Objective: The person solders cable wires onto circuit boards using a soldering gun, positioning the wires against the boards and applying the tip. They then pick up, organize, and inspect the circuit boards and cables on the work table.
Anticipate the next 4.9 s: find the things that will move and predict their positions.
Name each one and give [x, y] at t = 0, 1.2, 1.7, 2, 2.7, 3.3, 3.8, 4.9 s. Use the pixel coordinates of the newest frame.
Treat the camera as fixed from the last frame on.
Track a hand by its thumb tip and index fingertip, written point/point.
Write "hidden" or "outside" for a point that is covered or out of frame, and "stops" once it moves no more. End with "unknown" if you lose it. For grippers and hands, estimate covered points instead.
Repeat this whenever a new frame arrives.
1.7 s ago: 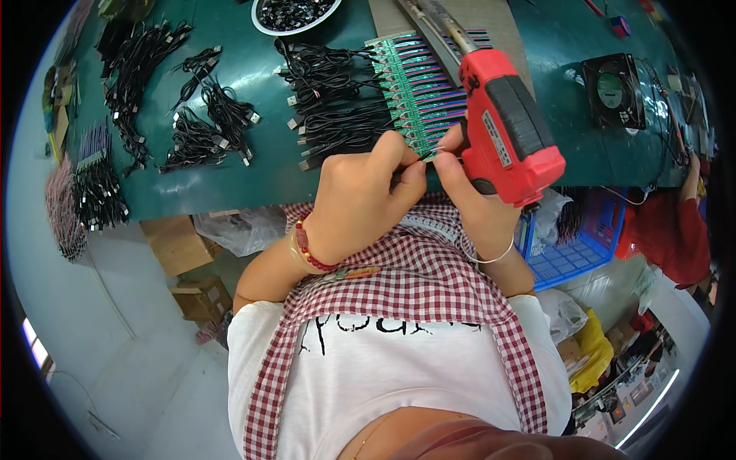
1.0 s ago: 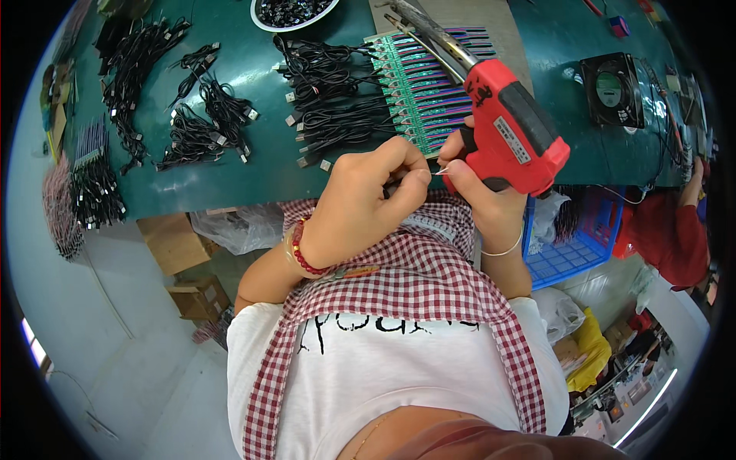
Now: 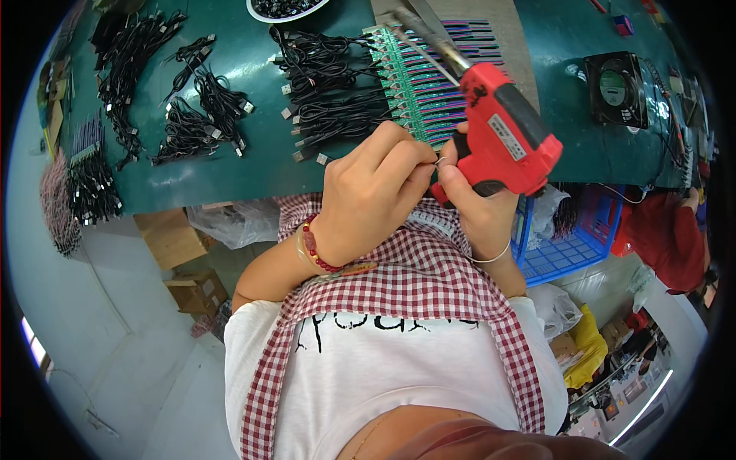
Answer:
red soldering gun: [500, 121] [506, 234] [513, 237] [510, 237] [509, 237] [509, 240] [523, 236] [504, 62]
green circuit board strip with black cables: [403, 83] [403, 83] [403, 83] [403, 83] [403, 83] [403, 83] [403, 83] [379, 77]
black USB cable: [423, 166] [317, 154] [317, 155] [318, 155] [319, 156] [319, 156] [320, 155] hidden
left hand: [424, 164]/[422, 158] [403, 146]/[402, 142] [406, 147]/[404, 142] [406, 146]/[403, 142] [408, 146]/[404, 141] [410, 144]/[404, 141] [411, 143]/[405, 140] [365, 35]/[342, 27]
right hand: [445, 171]/[463, 127] [479, 256]/[484, 243] [480, 259]/[485, 249] [477, 259]/[483, 248] [479, 257]/[485, 247] [477, 259]/[482, 248] [492, 253]/[501, 226] [475, 75]/[469, 52]

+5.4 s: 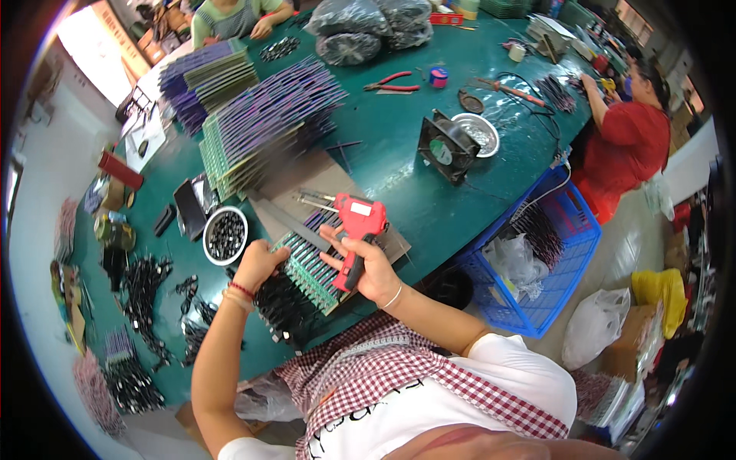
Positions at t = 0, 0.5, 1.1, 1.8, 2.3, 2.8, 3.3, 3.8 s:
red soldering gun: [359, 219] [363, 207] [362, 207] [363, 210] [363, 203] [364, 200] [370, 198] [378, 197]
green circuit board strip with black cables: [307, 274] [310, 268] [311, 269] [311, 273] [303, 274] [302, 276] [125, 376] [126, 361]
left hand: [288, 250]/[275, 260] [295, 241]/[279, 258] [297, 242]/[277, 248] [309, 265]/[276, 251] [300, 260]/[282, 247] [296, 262]/[282, 246] [115, 363]/[104, 349] [126, 356]/[117, 358]
right hand: [345, 241]/[339, 231] [350, 232]/[344, 217] [350, 231]/[345, 219] [347, 234]/[343, 219] [350, 223]/[344, 216] [355, 220]/[348, 213] [364, 216]/[352, 207] [374, 216]/[362, 209]

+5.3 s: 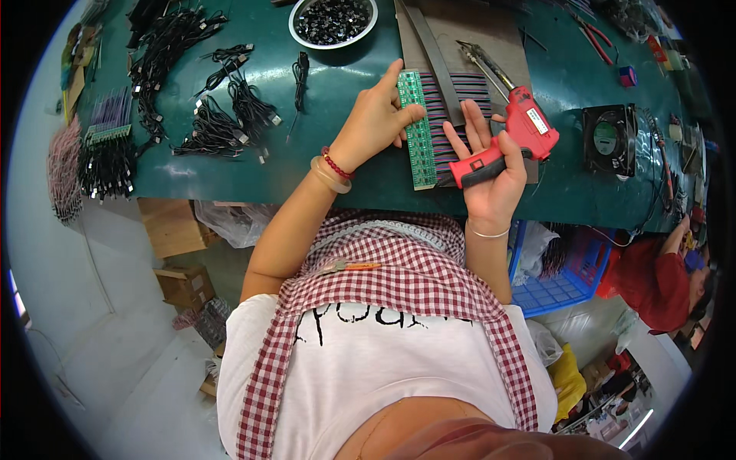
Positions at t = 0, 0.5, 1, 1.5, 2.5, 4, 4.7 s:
red soldering gun: [529, 124] [604, 158] [566, 115] [565, 113] [602, 133] [553, 118] [497, 127]
left hand: [422, 112]/[398, 65] [419, 103]/[402, 70] [414, 101]/[408, 76] [410, 102]/[403, 80] [409, 113]/[395, 64] [354, 18]/[354, 21] [424, 142]/[424, 141]
right hand: [504, 134]/[500, 116] [588, 170]/[583, 142] [557, 139]/[555, 112] [551, 138]/[549, 112] [578, 157]/[571, 126] [526, 149]/[520, 112] [431, 162]/[452, 116]

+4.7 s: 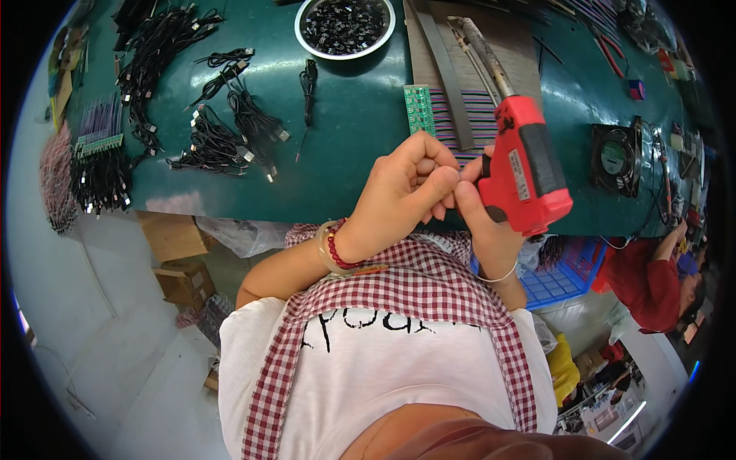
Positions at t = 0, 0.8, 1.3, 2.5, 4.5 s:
red soldering gun: [523, 161] [549, 169] [521, 175] [516, 176] [526, 175]
small black component: [459, 172] [405, 93] [404, 95] [405, 94] hidden
left hand: [449, 170]/[448, 168] [400, 94]/[396, 102] stops
right hand: [455, 192]/[479, 145] [515, 189]/[519, 161] [489, 201]/[494, 185] [487, 200]/[490, 182] [492, 198]/[497, 172]

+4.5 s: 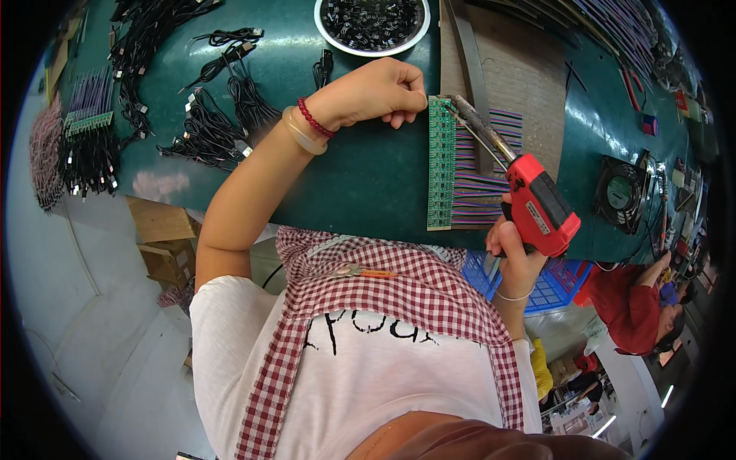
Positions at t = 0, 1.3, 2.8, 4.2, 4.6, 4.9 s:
red soldering gun: [538, 204] [585, 202] [541, 223] [525, 211] [527, 215] [532, 215]
right hand: [502, 222]/[509, 195] [545, 216]/[550, 183] [502, 235]/[511, 205] [491, 228]/[494, 215] [492, 232]/[496, 213] [497, 231]/[502, 204]

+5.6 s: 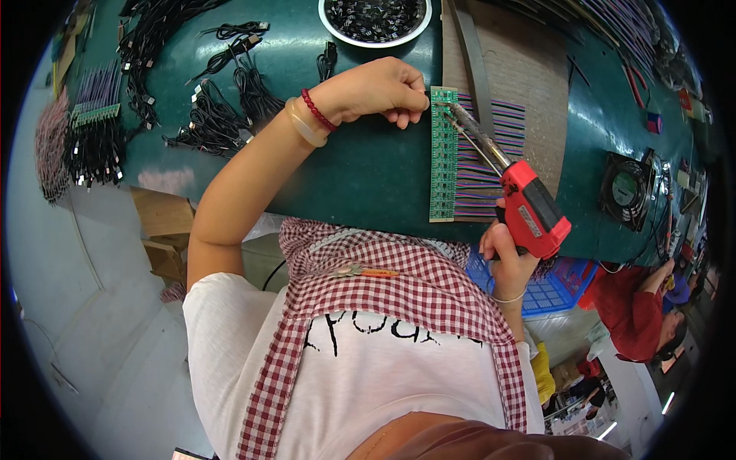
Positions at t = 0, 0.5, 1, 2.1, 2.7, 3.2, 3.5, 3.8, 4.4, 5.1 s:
red soldering gun: [531, 207] [563, 216] [576, 217] [525, 187] [535, 222] [523, 213] [521, 214] [528, 215] [537, 221] [557, 223]
small black component: hidden hidden hidden [458, 208] [427, 109] [427, 108] [428, 107] [428, 107] [429, 107] hidden
left hand: [425, 105]/[415, 109] [413, 73]/[404, 75] [384, 2]/outside [448, 196]/[446, 192] [425, 114]/[415, 120] [425, 115]/[414, 120] [427, 114]/[415, 119] [426, 114]/[415, 119] [427, 114]/[415, 119] [413, 17]/[393, 14]
right hand: [496, 224]/[504, 198] [526, 227]/[530, 198] [540, 226]/[544, 196] [468, 211]/[495, 171] [498, 235]/[508, 209] [490, 229]/[497, 207] [488, 229]/[495, 214] [492, 231]/[498, 211] [499, 233]/[505, 208] [520, 233]/[525, 205]

